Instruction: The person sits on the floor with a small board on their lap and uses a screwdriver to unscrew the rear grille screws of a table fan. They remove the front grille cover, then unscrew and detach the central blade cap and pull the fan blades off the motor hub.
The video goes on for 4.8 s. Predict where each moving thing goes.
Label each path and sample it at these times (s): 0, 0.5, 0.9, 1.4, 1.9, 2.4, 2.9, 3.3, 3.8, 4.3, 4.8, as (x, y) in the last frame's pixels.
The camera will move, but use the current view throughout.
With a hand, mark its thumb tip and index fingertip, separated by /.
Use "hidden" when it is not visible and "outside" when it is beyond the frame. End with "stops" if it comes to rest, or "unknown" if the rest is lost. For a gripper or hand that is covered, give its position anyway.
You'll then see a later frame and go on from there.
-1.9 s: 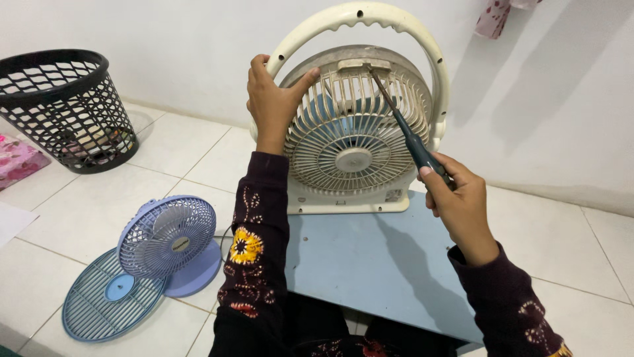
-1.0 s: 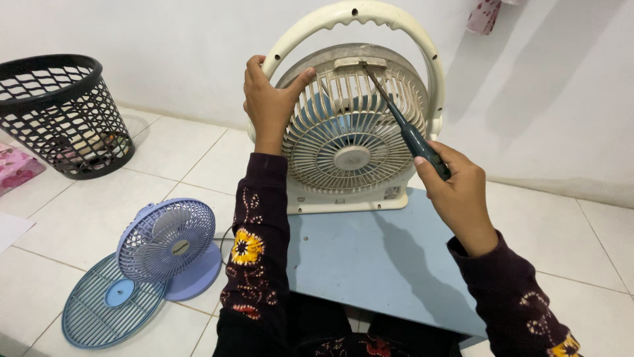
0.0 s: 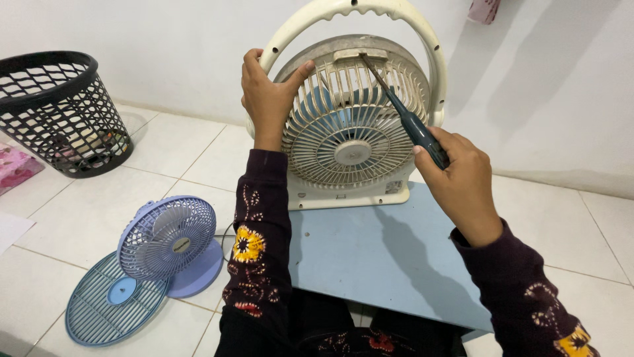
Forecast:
dark green screwdriver: (405, 117) (400, 118) (398, 125) (397, 124) (392, 125) (385, 125) stops
left hand: (314, 65)/(264, 55) (313, 65)/(264, 56) (308, 66)/(260, 53) (350, 127)/(352, 122) (372, 111)/(390, 110) (372, 112)/(385, 111) (370, 107)/(381, 115) (379, 126)/(397, 115) (379, 125)/(392, 118) (383, 129)/(401, 121) (378, 125)/(397, 120)
right hand: (419, 149)/(427, 130) (413, 147)/(410, 138) (428, 141)/(397, 147) (426, 137)/(396, 145) (421, 139)/(394, 150) (403, 161)/(399, 143) (391, 189)/(409, 166) (426, 173)/(423, 155) (404, 186)/(417, 159) (406, 175)/(407, 178) (397, 185)/(414, 157)

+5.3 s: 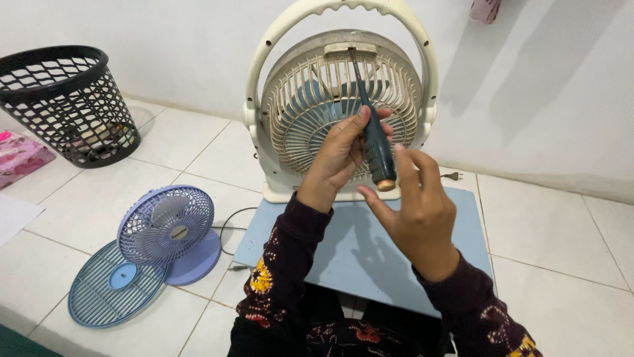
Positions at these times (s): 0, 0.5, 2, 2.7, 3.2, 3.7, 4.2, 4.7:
dark green screwdriver: (371, 120) (370, 121) (376, 122) (379, 122) (381, 122) (394, 113) (405, 111) (418, 107)
left hand: (362, 110)/(386, 115) (359, 111)/(384, 111) (369, 120)/(387, 117) (370, 123)/(388, 119) (360, 126)/(374, 121) (247, 126)/(229, 119) (263, 136)/(252, 127) (268, 148)/(254, 137)
right hand: (363, 187)/(401, 148) (368, 179)/(394, 161) (392, 182)/(390, 160) (373, 187)/(403, 167) (389, 180)/(410, 161) (412, 159)/(424, 157) (417, 156)/(444, 129) (453, 135)/(463, 152)

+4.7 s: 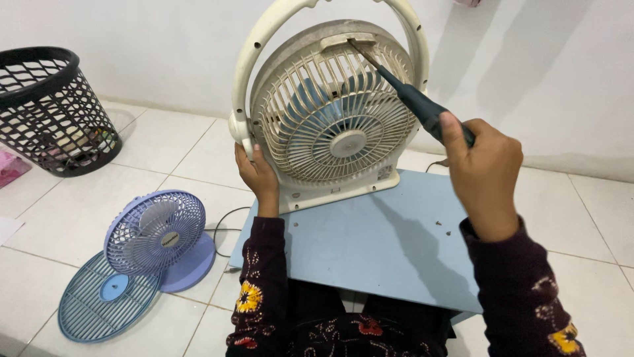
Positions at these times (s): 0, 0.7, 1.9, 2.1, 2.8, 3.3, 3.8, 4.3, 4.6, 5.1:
dark green screwdriver: (408, 94) (406, 102) (398, 102) (401, 102) (400, 102) (403, 101) (402, 101) (402, 97) (408, 92) (424, 105)
right hand: (446, 121)/(456, 138) (424, 145)/(451, 123) (405, 136)/(432, 125) (423, 125)/(436, 111) (424, 144)/(434, 113) (415, 128)/(434, 108) (408, 135)/(427, 105) (408, 124)/(427, 106) (428, 107)/(429, 108) (464, 117)/(447, 131)

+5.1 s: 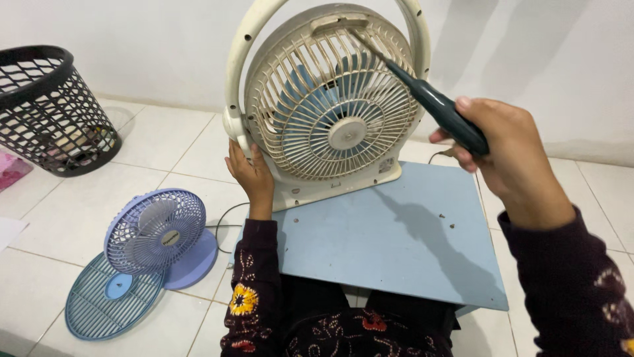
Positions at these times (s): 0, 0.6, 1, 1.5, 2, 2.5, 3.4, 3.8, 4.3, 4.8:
dark green screwdriver: (422, 91) (473, 187) (476, 210) (469, 215) (468, 218) (460, 215) stops
large cream table fan: (332, 95) (330, 100) (321, 106) (322, 105) (325, 104) (328, 104) (331, 105) (328, 99) (343, 97) (340, 107)
left hand: (256, 146)/(235, 134) (264, 169)/(234, 152) (271, 180)/(232, 170) (265, 178)/(236, 167) (258, 177)/(233, 166) (226, 149)/(217, 135) (283, 184)/(240, 174) (287, 170)/(237, 164) (272, 130)/(248, 119) (297, 133)/(274, 115)
right hand: (466, 103)/(448, 119) (475, 210)/(482, 207) (472, 226)/(489, 221) (464, 230)/(480, 225) (460, 233)/(483, 226) (392, 188)/(417, 163) (447, 87)/(426, 87) (442, 81)/(413, 75) (462, 117)/(432, 112) (424, 156)/(411, 150)

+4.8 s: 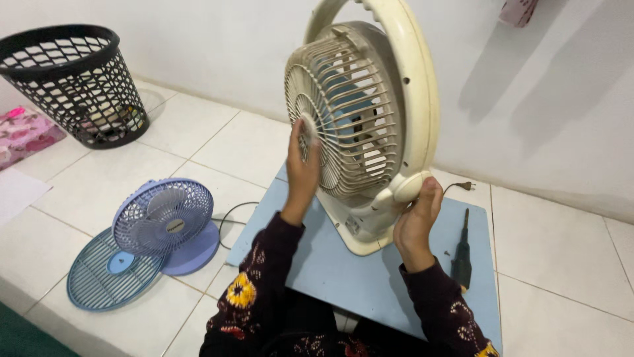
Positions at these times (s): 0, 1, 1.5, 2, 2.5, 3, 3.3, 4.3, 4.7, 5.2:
large cream table fan: (361, 124) (296, 116) (286, 118) (292, 122) (298, 112) (310, 112) (317, 116) (327, 114) stops
left hand: (317, 142)/(298, 121) (242, 152)/(246, 118) (268, 193)/(232, 167) (281, 192)/(220, 162) (245, 172)/(200, 130) (230, 165)/(199, 120) (233, 161)/(210, 114) (312, 169)/(307, 148) (338, 150)/(325, 127) (337, 149)/(334, 128)
right hand: (434, 184)/(423, 175) (300, 207)/(302, 183) (319, 200)/(301, 191) (368, 164)/(360, 161) (376, 123)/(400, 110) (383, 128)/(398, 117) (391, 140)/(417, 127) (413, 179)/(426, 164) (386, 173)/(387, 161) (352, 154)/(350, 133)

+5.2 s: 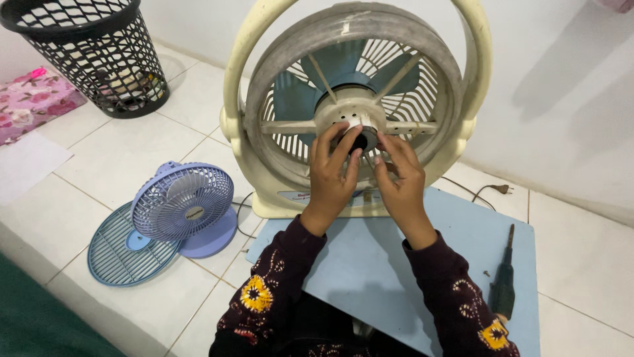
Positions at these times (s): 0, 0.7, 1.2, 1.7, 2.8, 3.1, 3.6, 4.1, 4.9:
small metal screw: (486, 273) (486, 273) (486, 273) (486, 273) (486, 273) (488, 275) (474, 258) (419, 217) (373, 192)
left hand: (360, 151)/(359, 127) (354, 156)/(346, 130) (356, 158)/(346, 132) (354, 157)/(347, 129) (465, 236)/(471, 227) (497, 276)/(506, 270) (486, 258)/(489, 258) (420, 215)/(427, 213) (368, 190)/(374, 183)
right hand: (377, 158)/(378, 132) (365, 155)/(367, 131) (376, 159)/(377, 138) (377, 160)/(381, 135) (520, 262)/(523, 255) (527, 266)/(530, 260) (525, 264)/(531, 259) (457, 234)/(458, 224) (375, 197)/(376, 189)

